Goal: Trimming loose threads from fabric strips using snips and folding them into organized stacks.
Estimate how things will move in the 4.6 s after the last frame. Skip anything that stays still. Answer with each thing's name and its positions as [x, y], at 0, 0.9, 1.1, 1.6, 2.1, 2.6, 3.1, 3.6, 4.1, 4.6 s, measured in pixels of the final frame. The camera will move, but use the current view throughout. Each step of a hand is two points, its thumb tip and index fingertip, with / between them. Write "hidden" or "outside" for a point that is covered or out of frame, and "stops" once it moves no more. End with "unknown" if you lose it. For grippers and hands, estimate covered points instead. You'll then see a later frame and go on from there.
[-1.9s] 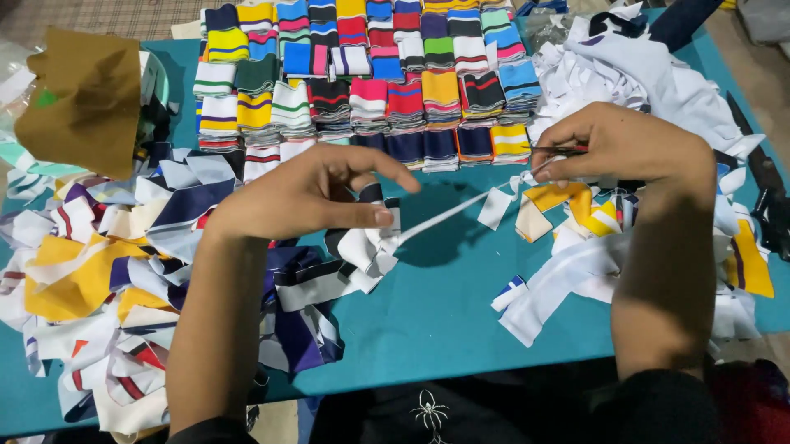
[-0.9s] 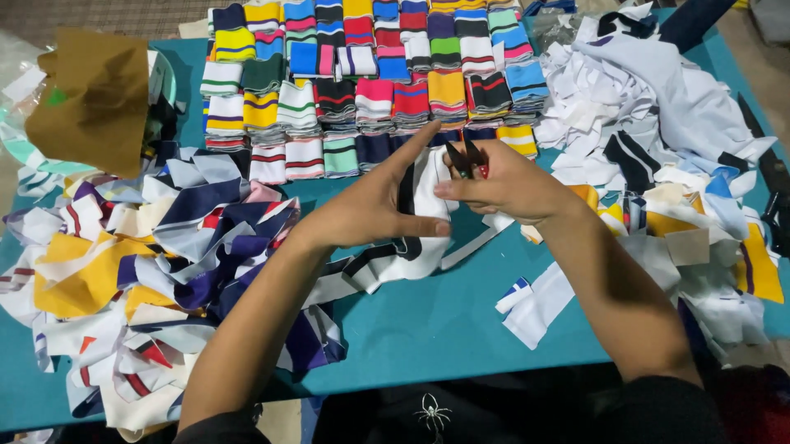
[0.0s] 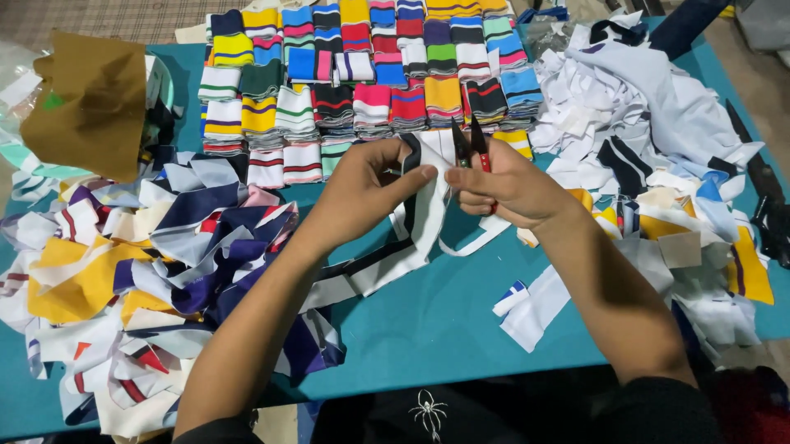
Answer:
red-handled thread snips: [472, 148] [478, 142] [482, 137] [481, 134] [474, 143] [484, 118] [443, 164] [446, 180] stops
white fabric band with black stripe: [420, 216] [423, 218] [420, 222] [418, 213] [421, 218] [408, 201] [411, 201] [426, 198] stops
thin white fabric strip: [469, 245] [467, 241] [469, 240] [471, 239] [468, 240] [518, 189] stops
left hand: [428, 172]/[418, 185] [444, 178]/[447, 129] [444, 172]/[440, 138] [432, 151]/[441, 139] [434, 161]/[441, 144] [404, 143]/[411, 101] [422, 156]/[403, 92] [438, 174]/[410, 100] stops
right hand: [435, 170]/[433, 166] [440, 165]/[438, 161] [448, 158]/[445, 155] [444, 153]/[444, 151] [439, 167]/[437, 165] [463, 137]/[461, 111] [462, 138]/[425, 159] [450, 141]/[424, 141] [453, 142]/[432, 135] [451, 142]/[426, 146]

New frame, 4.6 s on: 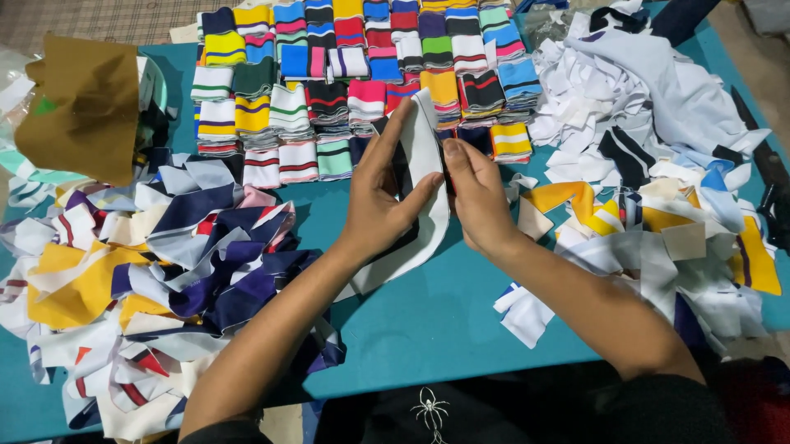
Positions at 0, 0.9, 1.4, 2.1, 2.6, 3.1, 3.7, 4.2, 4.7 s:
red-handled thread snips: [446, 175] [447, 173] [443, 171] [449, 171] [451, 171] [452, 174] [452, 174] [439, 156] [482, 127]
white fabric band with black stripe: [426, 197] [426, 204] [426, 204] [432, 208] [435, 208] [434, 210] [435, 211] [419, 202] [437, 188]
left hand: [437, 174]/[402, 99] [438, 177]/[403, 101] [438, 176]/[402, 97] [443, 183]/[413, 105] [448, 187]/[417, 108] [449, 186]/[423, 112] [449, 185]/[422, 110] [430, 166]/[386, 87] [458, 205]/[420, 101]
right hand: [449, 139]/[424, 143] [449, 137]/[432, 133] [440, 137]/[416, 149] [448, 134]/[422, 138] [450, 137]/[425, 136] [447, 137]/[439, 128] [447, 137]/[437, 128] [435, 125]/[422, 159] [446, 145]/[458, 138]

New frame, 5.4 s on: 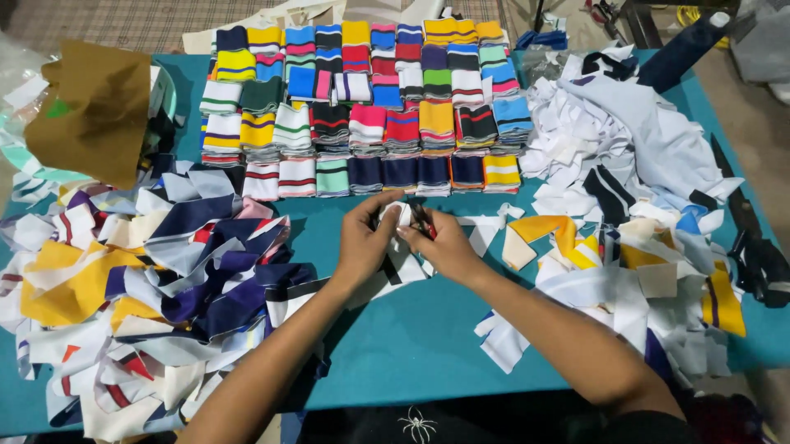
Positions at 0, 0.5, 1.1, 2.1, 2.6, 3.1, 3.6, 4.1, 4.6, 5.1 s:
red-handled thread snips: [422, 222] [432, 218] [434, 220] [424, 221] [438, 210] [448, 198] [412, 226] [417, 234] stops
white fabric band with black stripe: [397, 259] [400, 254] [399, 251] [391, 261] [392, 249] [389, 249] [385, 247] stops
left hand: [395, 209]/[402, 191] [403, 217]/[401, 193] [400, 222]/[398, 195] [402, 223]/[404, 212] [386, 203]/[395, 187] [392, 221]/[394, 188] [396, 219]/[380, 173] [408, 228]/[388, 177] stops
right hand: [401, 230]/[406, 238] [409, 225]/[409, 228] [412, 231]/[414, 227] [403, 241]/[408, 241] [413, 220]/[414, 217] [425, 210]/[423, 199] [414, 229]/[407, 249] [424, 216]/[404, 225] [416, 211]/[405, 231] [418, 213]/[402, 218]

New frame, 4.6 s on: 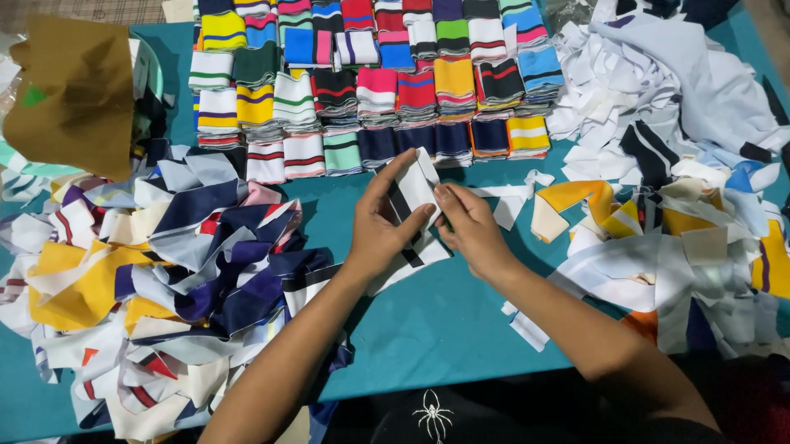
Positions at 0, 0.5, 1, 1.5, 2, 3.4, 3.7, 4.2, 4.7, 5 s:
red-handled thread snips: [442, 210] [441, 207] [444, 208] [443, 209] [451, 209] [453, 207] [454, 207] [478, 190] [490, 166] [512, 140]
white fabric band with black stripe: [417, 222] [414, 222] [422, 213] [420, 213] [430, 214] [434, 216] [435, 216] [426, 214] [441, 203] [446, 224]
left hand: [438, 207]/[412, 151] [435, 206]/[407, 148] [445, 216]/[418, 153] [441, 214]/[413, 151] [451, 224]/[428, 157] [458, 232]/[434, 158] [459, 231]/[434, 157] [449, 227]/[414, 148] [405, 172]/[417, 141] [393, 138]/[409, 208]
right hand: [440, 185]/[428, 207] [443, 187]/[424, 193] [443, 184]/[428, 194] [445, 188]/[423, 196] [448, 180]/[432, 189] [453, 178]/[435, 189] [453, 181]/[437, 190] [489, 167]/[473, 169] [464, 184]/[454, 174] [481, 152]/[463, 146]

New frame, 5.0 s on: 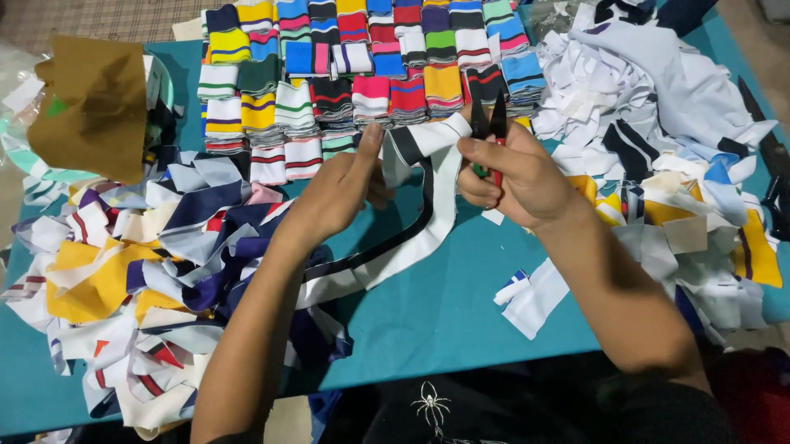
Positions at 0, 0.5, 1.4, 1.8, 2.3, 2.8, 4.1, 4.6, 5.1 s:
red-handled thread snips: [489, 130] [471, 147] [555, 123] [505, 141] [429, 208] [431, 204] stops
white fabric band with black stripe: [432, 210] [427, 204] [410, 223] [408, 221] [406, 217] [406, 215] [407, 203] stops
left hand: [379, 128]/[399, 198] [404, 145]/[407, 175] [383, 181]/[377, 146] [403, 194]/[384, 150] [414, 195]/[382, 145] [418, 197]/[387, 145] [428, 202]/[395, 144] stops
right hand: [462, 142]/[446, 137] [442, 164]/[437, 155] [515, 136]/[521, 125] [499, 147]/[492, 121] [432, 184]/[413, 206] [426, 179]/[425, 212] [423, 169]/[420, 194] [424, 164]/[418, 184] [425, 164]/[419, 186]

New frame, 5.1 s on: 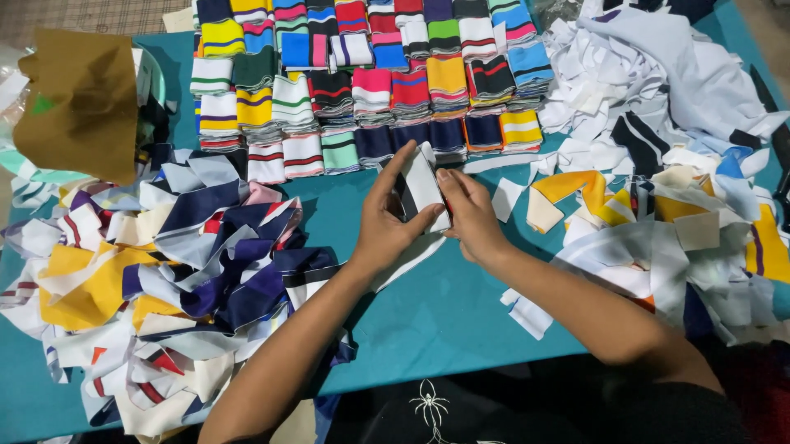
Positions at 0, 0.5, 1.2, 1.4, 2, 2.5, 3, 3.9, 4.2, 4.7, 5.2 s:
red-handled thread snips: [444, 200] [445, 199] [448, 198] [449, 197] [470, 176] [493, 179] [471, 172] [467, 168] [462, 163] [486, 173] [448, 158]
white fabric band with black stripe: [421, 201] [426, 203] [423, 202] [421, 202] [426, 200] [445, 207] [414, 220] [402, 202] [400, 189] [421, 213] [418, 213]
thin white fabric strip: [496, 162] [496, 162] [496, 162] [496, 162] [496, 162] [463, 178] [444, 188] [432, 165] [431, 159] [455, 177] [517, 175]
left hand: [444, 206]/[411, 142] [446, 213]/[416, 142] [445, 213]/[414, 142] [445, 211]/[412, 139] [433, 208]/[415, 157] [383, 176]/[402, 168] [391, 172]/[396, 189] [390, 181]/[349, 142] [405, 177]/[412, 164] [411, 176]/[416, 155] [415, 178]/[402, 144]
right hand: [437, 162]/[429, 184] [438, 159]/[427, 184] [441, 159]/[437, 188] [452, 167]/[435, 175] [438, 194]/[447, 190] [452, 214]/[447, 206] [451, 198]/[448, 182] [462, 169]/[461, 163] [457, 157]/[450, 156] [475, 177]/[468, 158] [443, 159]/[430, 152]

